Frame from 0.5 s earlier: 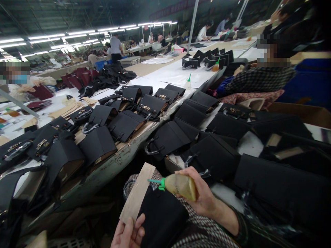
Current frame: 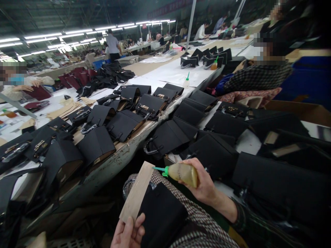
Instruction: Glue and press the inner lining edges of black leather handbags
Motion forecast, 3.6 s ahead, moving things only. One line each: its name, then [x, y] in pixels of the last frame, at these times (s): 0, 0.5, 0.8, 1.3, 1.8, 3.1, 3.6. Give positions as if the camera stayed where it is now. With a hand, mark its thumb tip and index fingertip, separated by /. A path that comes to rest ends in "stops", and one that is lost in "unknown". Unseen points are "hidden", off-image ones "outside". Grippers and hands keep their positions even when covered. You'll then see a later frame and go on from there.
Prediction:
glue bottle with green nozzle: [182, 174] [181, 182] [175, 203] [169, 216] [165, 225] [166, 199] [162, 220]
right hand: [181, 182]/[185, 163] [180, 190]/[183, 170] [177, 214]/[176, 187] [174, 225]/[170, 196] [176, 231]/[163, 206] [167, 212]/[166, 187] [168, 226]/[162, 199]

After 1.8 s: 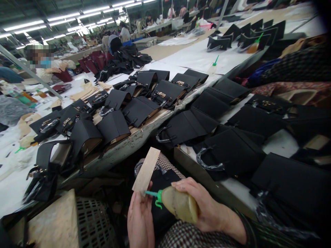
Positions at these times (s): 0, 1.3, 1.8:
glue bottle with green nozzle: [178, 204] [180, 182] [176, 200]
right hand: [187, 211]/[179, 187] [180, 194]/[183, 171] [180, 206]/[177, 182]

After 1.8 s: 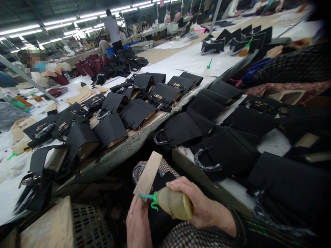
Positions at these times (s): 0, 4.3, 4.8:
glue bottle with green nozzle: [173, 203] [31, 228] [27, 234]
tan rectangular strip: [148, 175] outside outside
left hand: [140, 196]/[142, 188] [38, 216]/[18, 228] unknown

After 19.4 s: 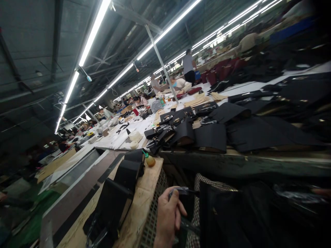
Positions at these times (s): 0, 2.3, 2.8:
black leather handbag: [238, 219] [218, 203] [210, 198]

